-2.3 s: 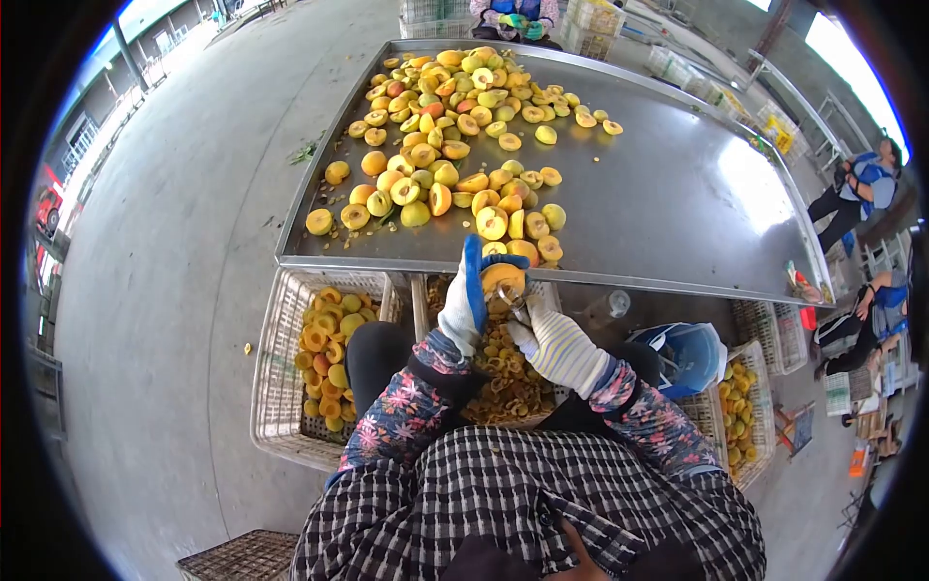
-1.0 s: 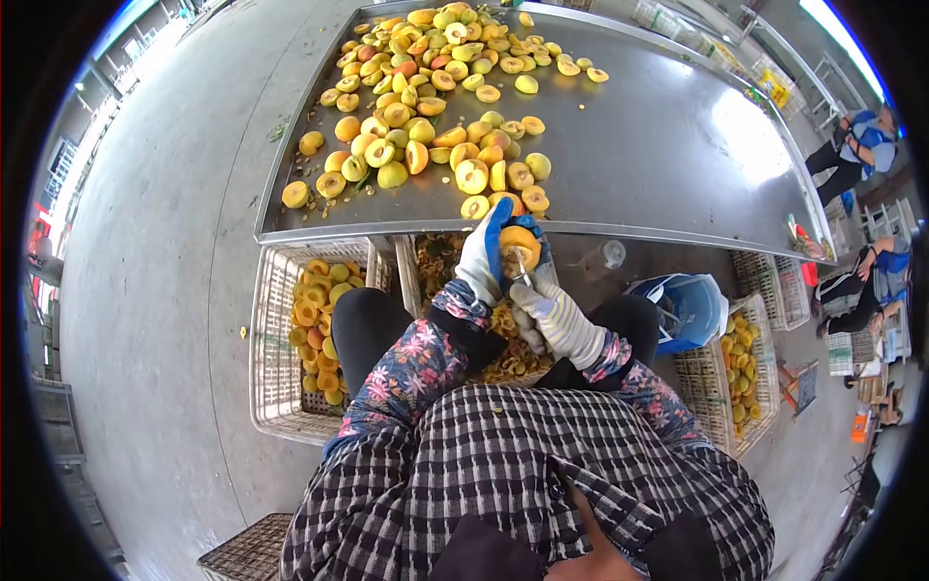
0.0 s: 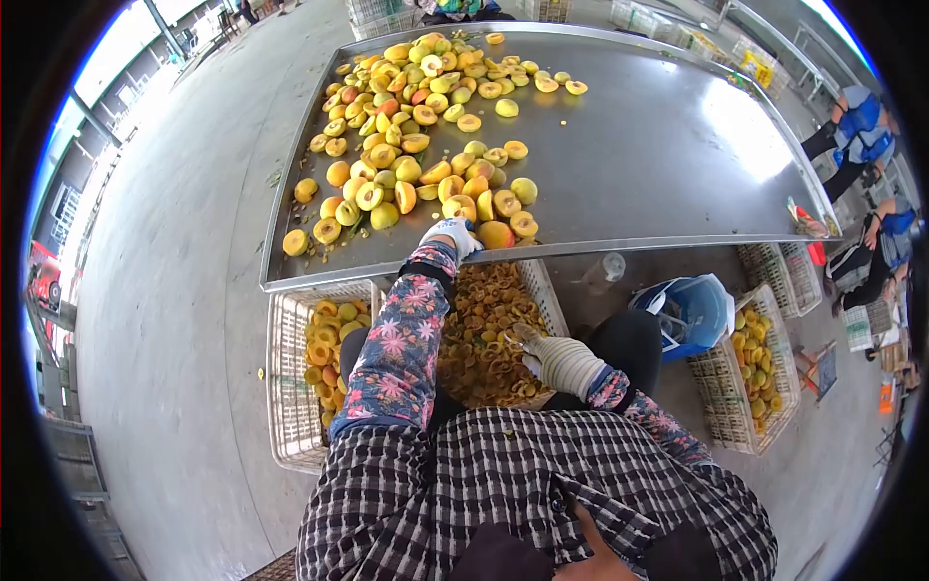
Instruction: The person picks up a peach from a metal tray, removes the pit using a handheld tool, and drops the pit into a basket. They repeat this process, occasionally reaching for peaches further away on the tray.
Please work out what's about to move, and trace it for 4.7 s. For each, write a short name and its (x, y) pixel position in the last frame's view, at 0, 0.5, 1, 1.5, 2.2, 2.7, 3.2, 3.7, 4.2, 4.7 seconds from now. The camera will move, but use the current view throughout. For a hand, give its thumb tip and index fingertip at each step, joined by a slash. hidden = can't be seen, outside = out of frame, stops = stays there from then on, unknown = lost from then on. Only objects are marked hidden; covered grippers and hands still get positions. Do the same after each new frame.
metal pitting tool: (520, 340) (496, 276) (484, 266) (479, 291) (485, 298) (490, 295) (490, 296) (496, 300) (503, 336) (504, 347)
small yellow peach half: (462, 232) (448, 242) (468, 258) (466, 275) (472, 276) (475, 275) (478, 281) (489, 290) (459, 281) hidden
left hand: (480, 248)/(466, 231) (431, 225)/(457, 220) (438, 239)/(462, 229) (429, 244)/(463, 252) (447, 243)/(479, 250) (456, 242)/(480, 252) (466, 243)/(478, 254) (481, 238)/(499, 260) (451, 237)/(469, 258) (452, 208)/(448, 180)
right hand: (526, 360)/(520, 329) (499, 306)/(501, 277) (491, 293)/(502, 269) (486, 315)/(496, 293) (486, 321)/(481, 296) (491, 316)/(481, 278) (490, 324)/(490, 319) (506, 314)/(499, 340) (517, 357)/(514, 351) (516, 367)/(523, 350)

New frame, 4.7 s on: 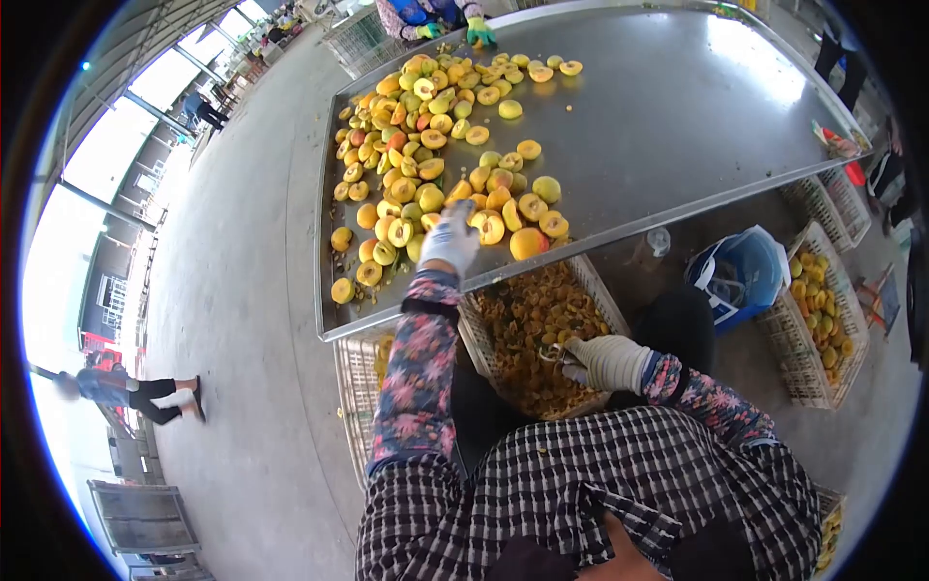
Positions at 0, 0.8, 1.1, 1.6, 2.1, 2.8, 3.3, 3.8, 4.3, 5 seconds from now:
metal pitting tool: (555, 353) (522, 278) (517, 291) (518, 309) (520, 318) (515, 356) (554, 354) (558, 358) (521, 279) (525, 312)
large yellow peach half: (488, 227) (491, 265) (506, 281) (501, 295) (509, 301) (504, 297) hidden hidden hidden hidden
orange-red peach half: (528, 244) (528, 244) (528, 244) (528, 244) (528, 244) (528, 244) (528, 244) (527, 233) (503, 273) (504, 282)
left hand: (475, 229)/(465, 202) (468, 256)/(484, 239) (475, 273)/(487, 260) (459, 275)/(486, 267) (481, 273)/(507, 274) (476, 270)/(497, 266) (469, 246)/(452, 237) (535, 233)/(516, 221) (461, 251)/(495, 237) (482, 280)/(490, 257)
right hand: (568, 371)/(575, 352) (532, 309)/(537, 280) (526, 313)/(539, 292) (525, 338)/(532, 312) (526, 342)/(532, 324) (527, 378)/(526, 377) (568, 372)/(566, 350) (574, 374)/(573, 351) (533, 306)/(540, 278) (533, 332)/(527, 314)

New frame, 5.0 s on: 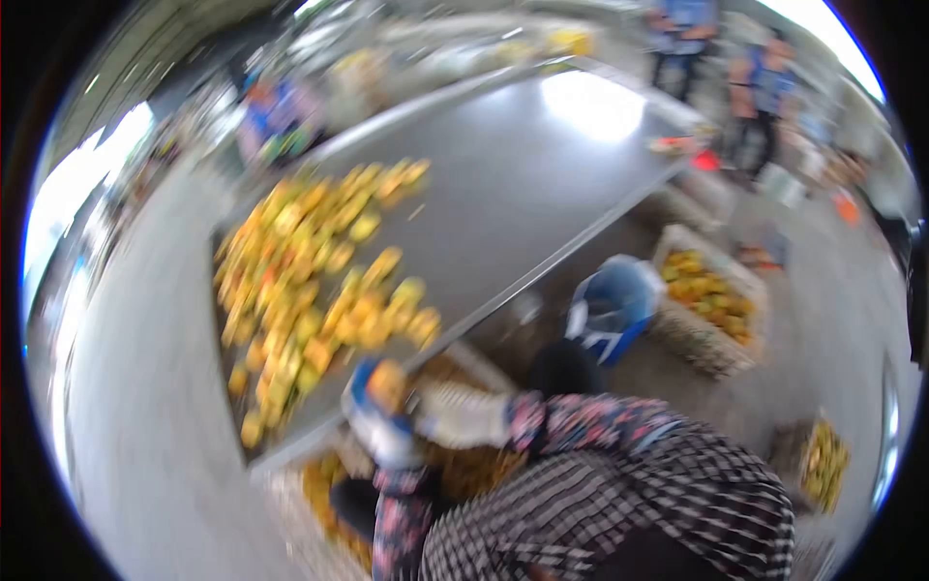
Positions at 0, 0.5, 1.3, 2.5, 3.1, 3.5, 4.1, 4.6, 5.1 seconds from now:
metal pitting tool: (411, 405) (416, 408) (401, 393) (410, 401) (421, 411) (457, 430) (451, 424) (396, 383) (391, 391)
orange-red peach half: (386, 385) (391, 389) (390, 384) (406, 391) (385, 400) hidden hidden hidden hidden
yellow peach half: (375, 327) (375, 327) (375, 327) (375, 327) (375, 327) (375, 327) (377, 335) (358, 385) (370, 387)
left hand: (366, 388)/(368, 366) (379, 376)/(375, 361) (367, 376)/(372, 361) (391, 376)/(404, 368) (353, 382)/(364, 375) (321, 368)/(308, 358) (383, 333)/(372, 324) (323, 377)/(348, 353) (335, 386)/(359, 361)
right hand: (423, 420)/(414, 407) (418, 424)/(404, 406) (416, 406)/(417, 385) (416, 413)/(417, 409) (436, 428)/(438, 427) (478, 439)/(457, 434) (469, 435)/(449, 420) (415, 401)/(408, 379) (404, 410)/(401, 387)

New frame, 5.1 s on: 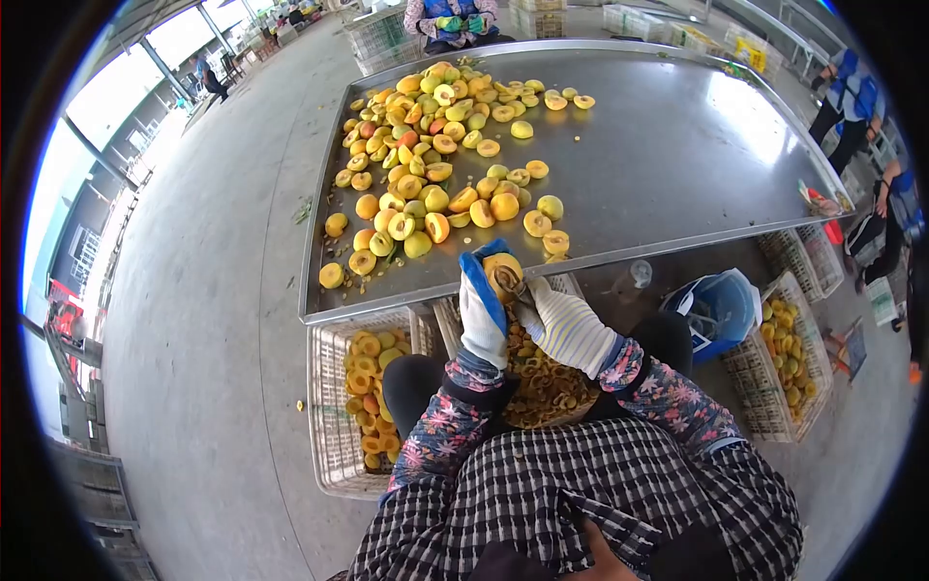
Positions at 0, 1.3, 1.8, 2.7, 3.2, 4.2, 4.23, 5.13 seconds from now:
metal pitting tool: (517, 289) (509, 319) (514, 319) (544, 366) (547, 352) (513, 308) (513, 308) hidden
yellow peach half: (502, 276) (507, 304) (516, 299) hidden hidden hidden hidden hidden
yellow peach half: (556, 243) (556, 243) (556, 243) (556, 243) (516, 232) (493, 293) (493, 293) hidden
left hand: (466, 260)/(497, 247) (475, 258)/(518, 280) (485, 257)/(518, 272) (557, 229)/(544, 224) (518, 225)/(519, 214) (448, 264)/(503, 272) (448, 263)/(503, 273) (463, 274)/(486, 270)
right hand: (522, 313)/(528, 290) (517, 333)/(508, 341) (527, 332)/(515, 340) (556, 382)/(564, 375) (559, 367)/(559, 357) (527, 321)/(530, 301) (527, 319)/(531, 299) (513, 325)/(504, 303)

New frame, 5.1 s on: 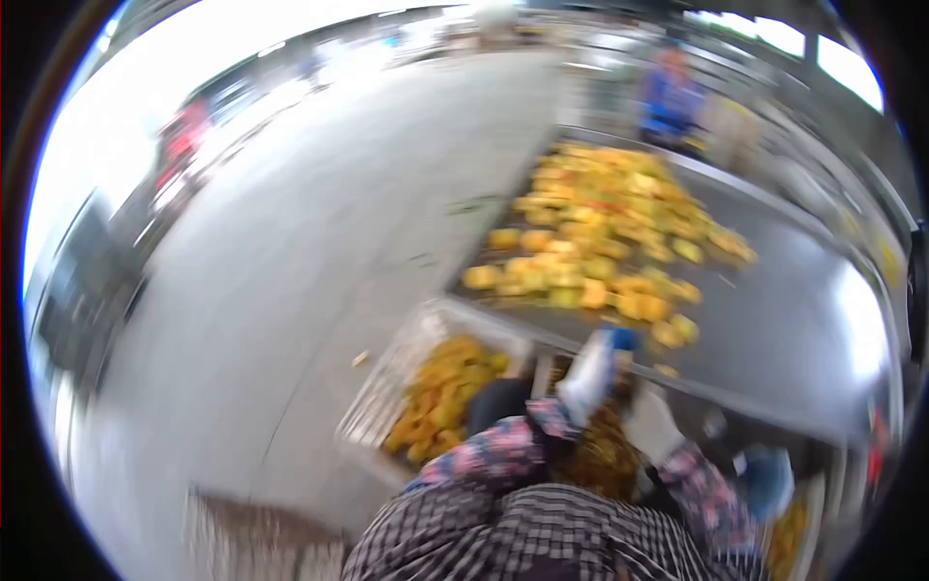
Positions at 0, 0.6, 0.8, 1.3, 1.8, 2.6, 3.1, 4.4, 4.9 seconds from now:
metal pitting tool: hidden hidden hidden (631, 404) (634, 392) (616, 419) (605, 437) (632, 360) (622, 376)
yellow peach half: hidden hidden hidden (632, 375) (632, 383) (609, 365) hidden hidden hidden
yellow-orange peach half: (626, 299) (626, 299) (626, 299) (626, 299) (626, 299) (626, 299) (626, 299) (623, 350) (620, 370)
left hand: (605, 337)/(620, 345) (583, 337)/(583, 326) (601, 353)/(603, 339) (629, 338)/(645, 369) (645, 355)/(652, 368) (601, 324)/(615, 343) (575, 301)/(564, 288) (602, 314)/(628, 319) (620, 336)/(628, 359)
right hand: (615, 399)/(618, 378) (593, 389)/(585, 372) (592, 391)/(582, 377) (625, 414)/(623, 396) (635, 402)/(623, 417) (619, 439)/(623, 434) (611, 452)/(617, 447) (629, 382)/(644, 371) (618, 407)/(622, 389)

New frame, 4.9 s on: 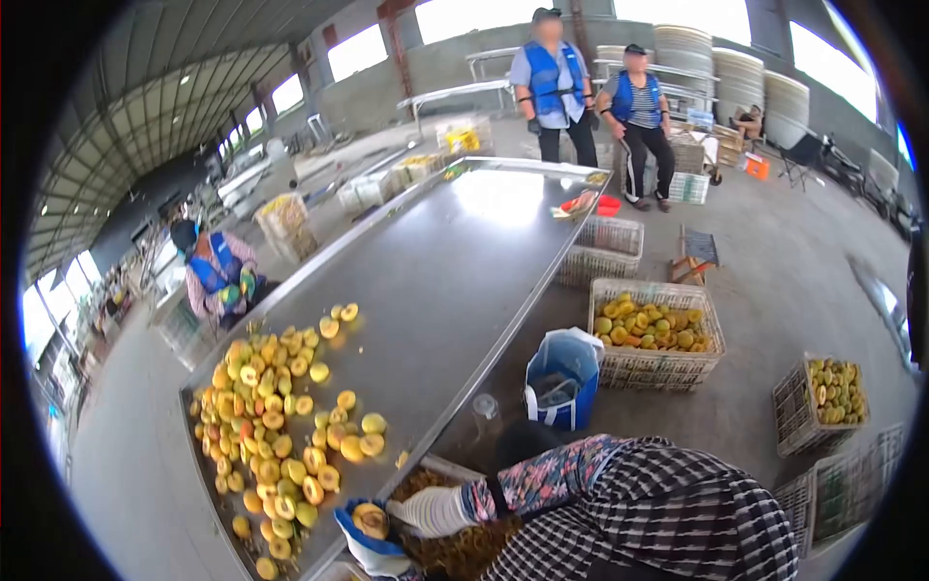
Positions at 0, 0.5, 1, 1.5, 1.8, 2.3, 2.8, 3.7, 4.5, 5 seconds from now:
metal pitting tool: (385, 511) (389, 509) (395, 506) (391, 516) (394, 515) (383, 506) (395, 517) (437, 527) (428, 521) (355, 504)
yellow-orange peach half: (370, 520) (368, 508) (374, 500) (372, 513) (371, 511) (373, 504) (391, 512) hidden hidden hidden
orange peach half: (312, 489) (312, 489) (312, 489) (312, 489) (312, 489) (312, 489) (312, 489) (312, 489) (309, 487) (336, 510)
left hand: (339, 509)/(363, 510) (340, 506)/(356, 501) (350, 506)/(357, 492) (346, 516)/(359, 500) (338, 515)/(356, 501) (345, 503)/(359, 487) (359, 491)/(385, 490) (301, 538)/(292, 531) (306, 482)/(297, 474) (303, 515)/(312, 489)
right hand: (412, 523)/(397, 514) (407, 530)/(393, 528) (405, 518)/(386, 508) (402, 529)/(392, 523) (406, 531)/(398, 520) (395, 519)/(407, 527) (406, 517)/(420, 537) (452, 533)/(453, 520) (441, 525)/(440, 517) (374, 519)/(372, 502)

